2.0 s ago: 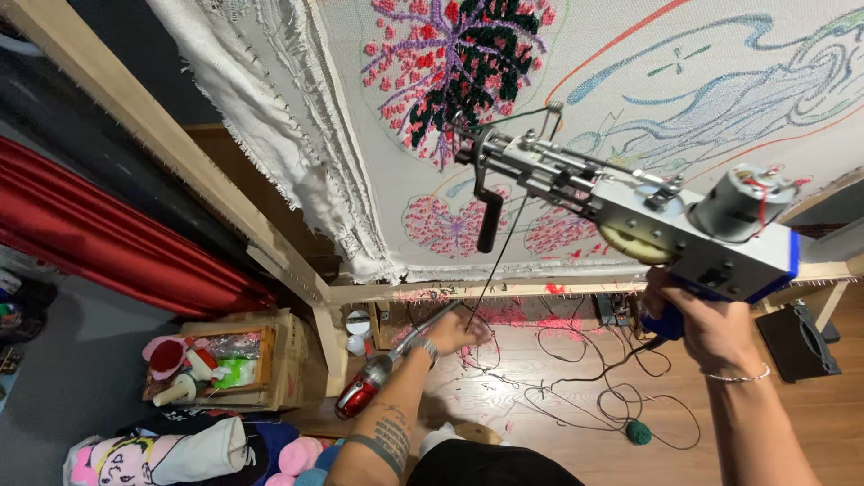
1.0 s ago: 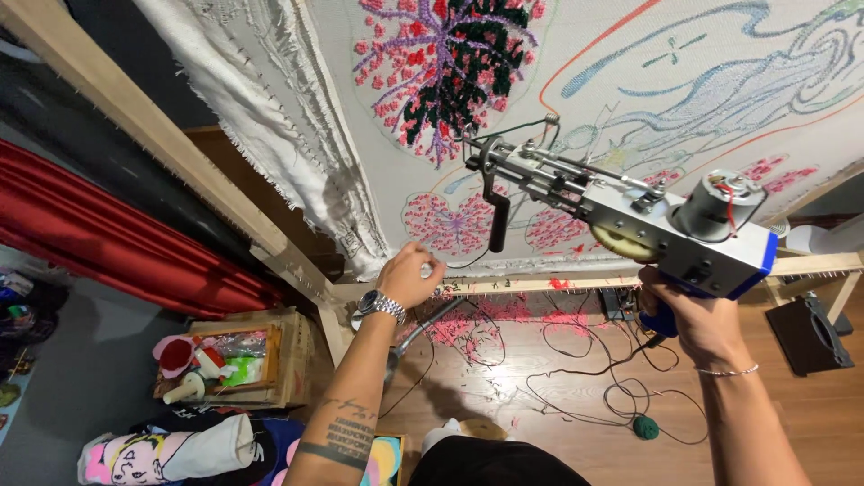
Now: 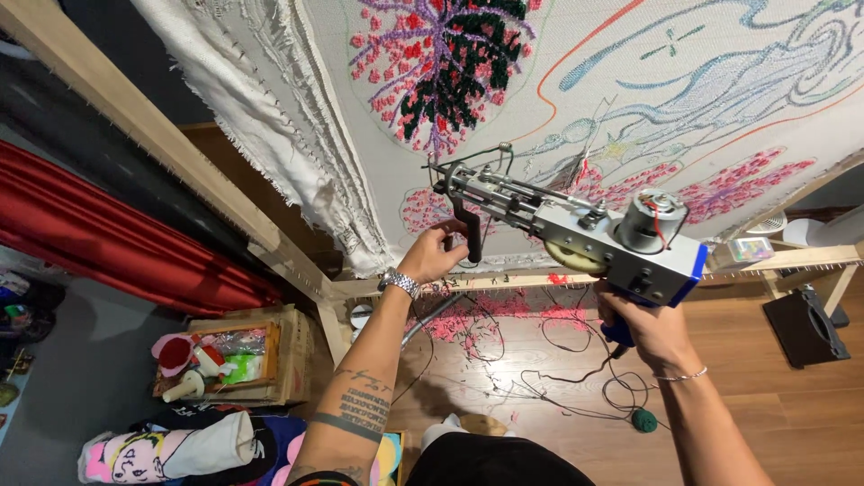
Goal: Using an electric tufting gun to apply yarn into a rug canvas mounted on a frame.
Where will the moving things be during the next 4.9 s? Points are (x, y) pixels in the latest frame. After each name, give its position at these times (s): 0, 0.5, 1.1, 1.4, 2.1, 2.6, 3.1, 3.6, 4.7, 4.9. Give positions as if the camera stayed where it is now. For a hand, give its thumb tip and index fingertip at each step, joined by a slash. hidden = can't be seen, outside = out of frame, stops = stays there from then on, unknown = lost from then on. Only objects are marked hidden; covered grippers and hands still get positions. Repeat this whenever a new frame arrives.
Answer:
electric tufting gun: (581, 239) (576, 237) (573, 238) (566, 243) (557, 238) (550, 227) (561, 230) (564, 238) (523, 318) (519, 322)
dark green yarn strand: (502, 267) (495, 274) (501, 274) (483, 278) (479, 272) (477, 265) (484, 268) (478, 289) (433, 346) (430, 350)
left hand: (466, 248)/(470, 233) (466, 274)/(468, 255) (487, 271)/(478, 233) (497, 263)/(494, 236) (492, 230)/(495, 230) (487, 218)/(492, 227) (488, 220)/(494, 230) (479, 242)/(488, 246) (438, 303)/(455, 304) (431, 306)/(450, 307)
right hand: (606, 296)/(603, 288) (602, 297)/(601, 292) (598, 296)/(595, 291) (596, 298)/(593, 292) (587, 290)/(600, 282) (586, 279)/(587, 270) (602, 284)/(603, 279) (612, 285)/(611, 272) (555, 379)/(563, 385) (551, 380)/(558, 383)

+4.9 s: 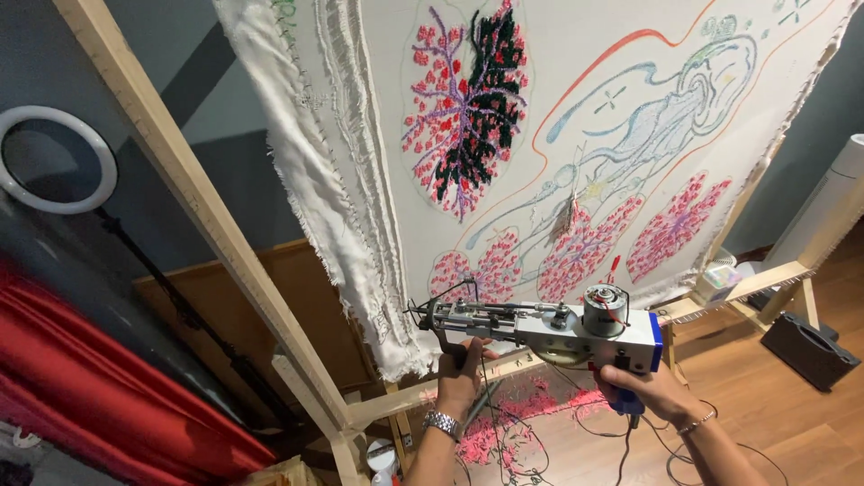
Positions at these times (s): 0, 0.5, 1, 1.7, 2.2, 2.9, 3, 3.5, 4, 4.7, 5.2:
electric tufting gun: (555, 329) (560, 335) (563, 334) (558, 297) (580, 246) (576, 246) (577, 252) (563, 255) (553, 262) (539, 263) (517, 262)
dark green yarn strand: (486, 385) (489, 391) (490, 389) (487, 344) (509, 296) (515, 293) (517, 296) (507, 300) (496, 304) (491, 305) (479, 300)
left hand: (477, 338)/(490, 341) (484, 343)/(497, 347) (485, 340)/(498, 344) (491, 304)/(493, 309) (510, 258)/(509, 263) (521, 252)/(514, 256) (521, 256)/(513, 265) (510, 256)/(507, 266) (500, 262)/(501, 267) (495, 262)/(493, 269) (480, 261)/(475, 268)
right hand: (603, 371)/(608, 377) (611, 376)/(620, 387) (610, 376)/(616, 386) (596, 332)/(604, 336) (615, 284)/(616, 289) (617, 288)/(613, 283) (616, 293)/(613, 289) (599, 298)/(597, 290) (579, 300)/(582, 296) (561, 300)/(566, 294) (534, 292)/(537, 276)

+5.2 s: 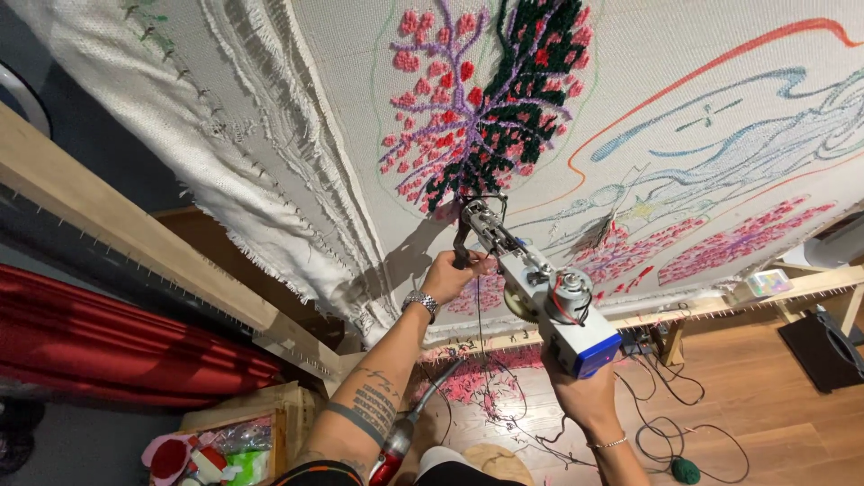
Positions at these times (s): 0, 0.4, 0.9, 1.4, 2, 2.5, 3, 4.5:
electric tufting gun: (536, 285) (528, 273) (506, 276) (508, 279) (510, 279) (518, 280) (576, 288) (557, 271)
dark green yarn strand: (479, 308) (476, 300) (472, 297) (472, 299) (474, 295) (474, 294) (508, 307) (504, 298)
left hand: (491, 263)/(485, 264) (483, 255)/(477, 250) (470, 257)/(465, 253) (460, 246)/(466, 242) (471, 252)/(468, 244) (476, 247)/(468, 240) (518, 262)/(521, 270) (513, 257)/(511, 258)
right hand: (544, 347)/(555, 326) (530, 345)/(532, 332) (508, 348)/(518, 327) (509, 351)/(516, 330) (508, 352)/(518, 333) (516, 351)/(523, 334) (586, 364)/(590, 359) (567, 342)/(573, 333)

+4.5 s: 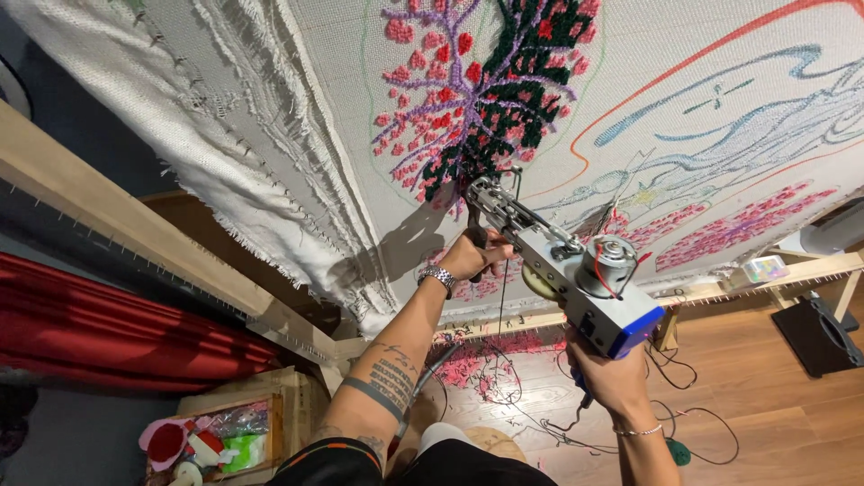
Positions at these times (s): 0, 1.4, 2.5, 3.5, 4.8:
electric tufting gun: (558, 262) (589, 272) (570, 260) (542, 249) (581, 270)
dark green yarn strand: (504, 290) (512, 299) (504, 298) (487, 284) (508, 296)
left hand: (513, 248)/(510, 249) (528, 251)/(529, 262) (526, 256)/(518, 257) (494, 234)/(493, 235) (530, 255)/(521, 260)
right hand: (568, 334)/(574, 325) (605, 353)/(610, 340) (589, 332)/(594, 324) (550, 322)/(550, 307) (600, 342)/(602, 336)

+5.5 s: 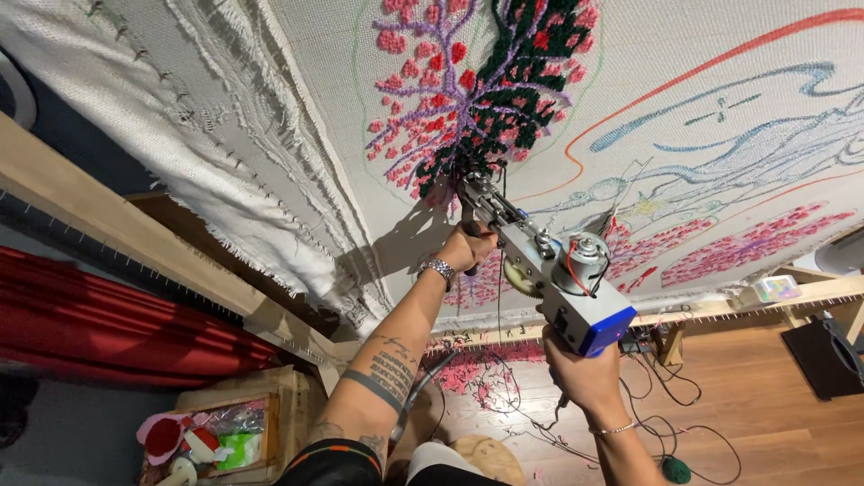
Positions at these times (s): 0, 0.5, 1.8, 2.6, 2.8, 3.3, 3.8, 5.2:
electric tufting gun: (540, 259) (533, 258) (630, 305) (578, 324) (546, 343) (462, 416) (416, 414) (556, 444)
dark green yarn strand: (498, 290) (491, 294) (539, 322) (493, 352) (491, 370) (515, 367) (536, 416) (651, 407)
left hand: (497, 238)/(484, 242) (490, 239)/(476, 228) (455, 200)/(444, 153) (503, 320)/(499, 320) (489, 309)/(493, 310) (453, 350)/(444, 365) (435, 349)/(422, 365) (608, 376)/(613, 376)
right hand: (545, 332)/(548, 316) (541, 335)/(543, 327) (666, 383)/(654, 366) (644, 401)/(620, 379) (590, 413)/(594, 363) (572, 417)/(555, 395) (544, 418)/(546, 417) (665, 413)/(667, 415)

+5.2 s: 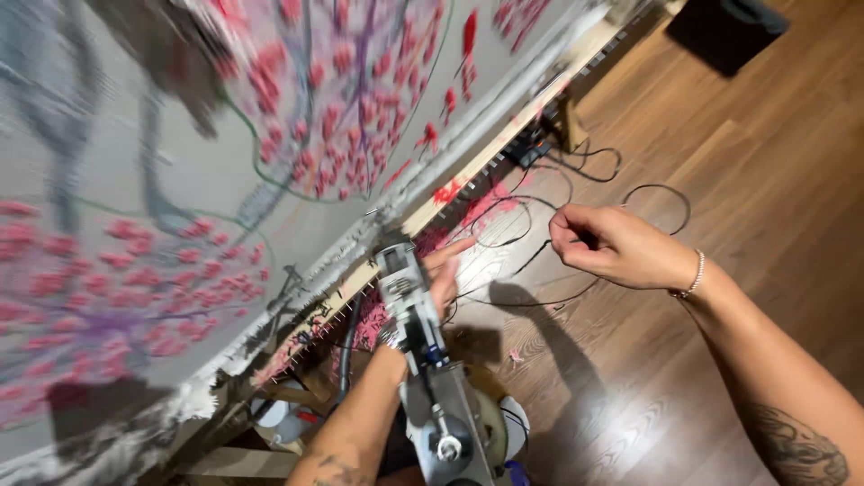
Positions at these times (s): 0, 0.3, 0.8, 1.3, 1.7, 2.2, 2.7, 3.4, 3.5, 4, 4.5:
electric tufting gun: (443, 418) (435, 398) (154, 450) outside outside outside outside outside outside outside outside
dark green yarn strand: (537, 254) (586, 221) (692, 234) hidden (385, 284) (372, 242) (396, 295) (370, 329) (392, 343) (383, 326) (194, 295)
left hand: (454, 257)/(472, 245) (542, 233)/(535, 266) (327, 242)/(313, 282) (322, 239)/(305, 296) (278, 259)/(273, 322) (159, 391)/(177, 449) (160, 427)/(180, 463) (180, 399)/(199, 432) (185, 405)/(207, 440) (198, 389)/(228, 417) (155, 337)/(191, 346)
right hand: (557, 249)/(564, 248) (634, 231)/(639, 226) outside unknown

